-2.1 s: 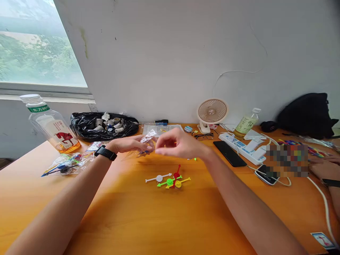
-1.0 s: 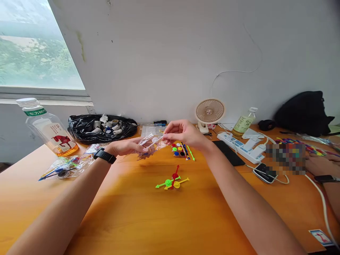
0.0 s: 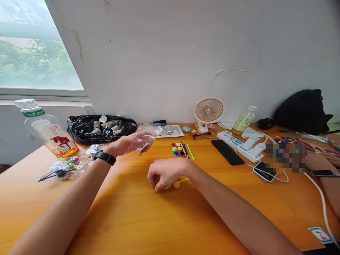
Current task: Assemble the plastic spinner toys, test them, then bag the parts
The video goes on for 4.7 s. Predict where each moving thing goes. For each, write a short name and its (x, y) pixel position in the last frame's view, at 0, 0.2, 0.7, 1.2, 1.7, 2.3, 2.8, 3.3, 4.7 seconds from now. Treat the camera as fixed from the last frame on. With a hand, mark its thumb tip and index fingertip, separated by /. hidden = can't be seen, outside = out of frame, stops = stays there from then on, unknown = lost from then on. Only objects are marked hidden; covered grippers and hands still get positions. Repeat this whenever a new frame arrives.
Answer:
clear zip bag: (147, 138) (146, 137) (148, 142) (148, 143) (151, 150) (140, 124) (144, 148) stops
green arrow spinner: (167, 186) (164, 181) (169, 119) (150, 146) (155, 147) (142, 124) (145, 150) (148, 153) (144, 154)
red arrow spinner: (174, 176) (174, 176) (174, 176) (174, 176) (174, 176) (174, 176) (175, 165) (157, 127) (149, 151)
left hand: (142, 143)/(155, 136) (141, 140)/(157, 131) (144, 147)/(160, 139) (147, 148)/(163, 140) (146, 142)/(163, 137) (153, 143)/(153, 135) (154, 161)/(152, 153) (158, 162)/(153, 162) (154, 157)/(152, 154)
right hand: (159, 191)/(160, 190) (154, 184)/(156, 184) (177, 109)/(178, 107) (158, 131)/(155, 134) (163, 132)/(164, 134) (171, 160)/(169, 155) (169, 159)/(169, 156) (164, 123)/(164, 124) (167, 194)/(162, 183)

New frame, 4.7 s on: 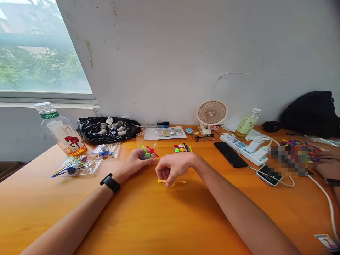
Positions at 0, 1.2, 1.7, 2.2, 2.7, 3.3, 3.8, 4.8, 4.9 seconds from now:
clear zip bag: (148, 149) (151, 151) (154, 154) (157, 151) (163, 150) (161, 149) (157, 170) (171, 187) (171, 187)
green arrow spinner: (147, 154) (148, 151) (152, 151) (156, 150) (160, 150) (158, 146) (154, 166) (165, 183) (166, 183)
red arrow spinner: (152, 151) (153, 151) (153, 154) (159, 154) (165, 152) (160, 152) (157, 172) (171, 194) (171, 193)
yellow arrow spinner: (172, 182) (158, 151) (158, 153) (160, 151) (166, 148) (166, 149) (169, 162) (175, 191) (175, 190)
left hand: (157, 158)/(155, 155) (160, 158)/(158, 156) (158, 157)/(155, 151) (148, 149)/(152, 142) (136, 142)/(152, 142) (149, 148)/(153, 143) (160, 153)/(163, 158) (166, 167)/(166, 165) (165, 165)/(165, 163)
right hand: (169, 193)/(164, 183) (158, 150)/(163, 150) (161, 150)/(160, 148) (165, 140)/(164, 144) (167, 138)/(166, 140) (165, 136)/(164, 139) (162, 149)/(155, 137) (177, 165)/(176, 163) (178, 165)/(177, 163)

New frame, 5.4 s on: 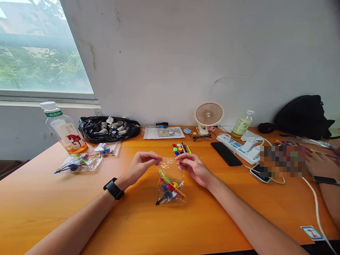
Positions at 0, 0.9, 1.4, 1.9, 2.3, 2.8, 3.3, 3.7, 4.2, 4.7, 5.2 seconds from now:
left hand: (161, 160)/(162, 159) (158, 156)/(161, 155) (167, 162)/(166, 167) (168, 164)/(168, 167) (165, 161)/(166, 164) (167, 165)/(167, 168) (169, 168)/(168, 163) (164, 164)/(165, 162) (160, 160)/(162, 158) (161, 159)/(157, 162) (166, 164)/(163, 162)
right hand: (179, 160)/(177, 160) (183, 163)/(179, 166) (181, 162)/(177, 169) (172, 163)/(173, 167) (174, 163)/(175, 168) (171, 168)/(173, 170) (172, 166)/(174, 168) (174, 165)/(172, 165) (179, 162)/(175, 159) (177, 161)/(174, 163) (171, 164)/(171, 160)

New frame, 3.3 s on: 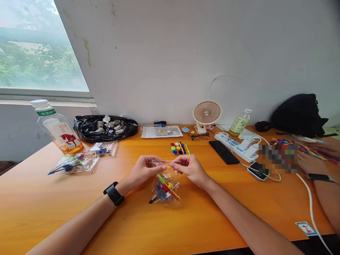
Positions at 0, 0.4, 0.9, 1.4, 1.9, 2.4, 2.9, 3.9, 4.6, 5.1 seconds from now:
clear zip bag: (166, 185) (165, 183) (165, 178) (165, 180) (168, 182) (168, 181) (165, 186) (166, 182) (166, 177) (137, 146)
green arrow spinner: (163, 181) (161, 178) (161, 175) (161, 176) (165, 178) (163, 177) (161, 180) (164, 176) (162, 176) (134, 145)
red arrow spinner: (165, 188) (165, 186) (165, 182) (165, 183) (168, 185) (167, 184) (164, 188) (165, 183) (164, 178) (138, 148)
yellow arrow spinner: (169, 186) (169, 183) (169, 180) (169, 181) (173, 183) (172, 182) (168, 186) (170, 181) (169, 176) hidden
left hand: (167, 167)/(167, 163) (162, 163)/(163, 161) (157, 159)/(160, 157) (159, 158)/(155, 161) (164, 163)/(161, 161) (161, 159)/(160, 157) (165, 166)/(163, 167) (165, 166)/(163, 165) (162, 161)/(163, 164) (131, 137)/(130, 138)
right hand: (170, 165)/(172, 167) (172, 164)/(170, 164) (178, 162)/(173, 159) (175, 161)/(173, 162) (169, 164)/(169, 159) (172, 163)/(174, 165) (170, 166)/(172, 167) (171, 165)/(170, 162) (172, 162)/(173, 165) (181, 151)/(179, 154)

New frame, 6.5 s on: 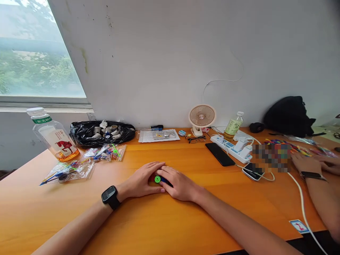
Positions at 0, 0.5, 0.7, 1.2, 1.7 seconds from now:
green spinner base: (157, 179) (152, 172) stops
yellow spinner base: (169, 161) (161, 173) (161, 173) (161, 173) (159, 171)
white spinner base: (165, 156) (153, 167) (154, 168) hidden hidden
blue spinner base: (170, 161) (167, 169) (166, 171) (161, 173) (161, 173)
black spinner base: (178, 163) (178, 171) (177, 172) (178, 174) (179, 175)
bunch of colored plastic arrows: (168, 162) (161, 167) (162, 168) (161, 167) (165, 163)
left hand: (164, 189)/(166, 163) (159, 177)/(162, 164) stops
right hand: (161, 184)/(153, 174) (169, 173)/(164, 167) (168, 174)/(164, 169) (171, 168)/(167, 163) (174, 162)/(171, 160)

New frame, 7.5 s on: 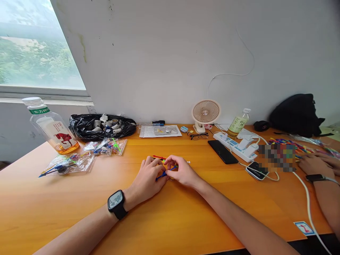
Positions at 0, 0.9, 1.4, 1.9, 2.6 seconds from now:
blue spinner base: (165, 174) (164, 165) (164, 161) (162, 158) (161, 157)
blue plastic arrow: (165, 174) (164, 165) (164, 161) (162, 157) (162, 157)
left hand: (168, 176)/(167, 174) (167, 173)/(166, 161) (165, 165)/(164, 157) (162, 162)/(160, 158) (161, 159)/(160, 156)
right hand: (168, 172)/(165, 166) (169, 166)/(169, 169) (170, 159)/(169, 161) (180, 153)/(183, 173) (182, 150)/(184, 170)

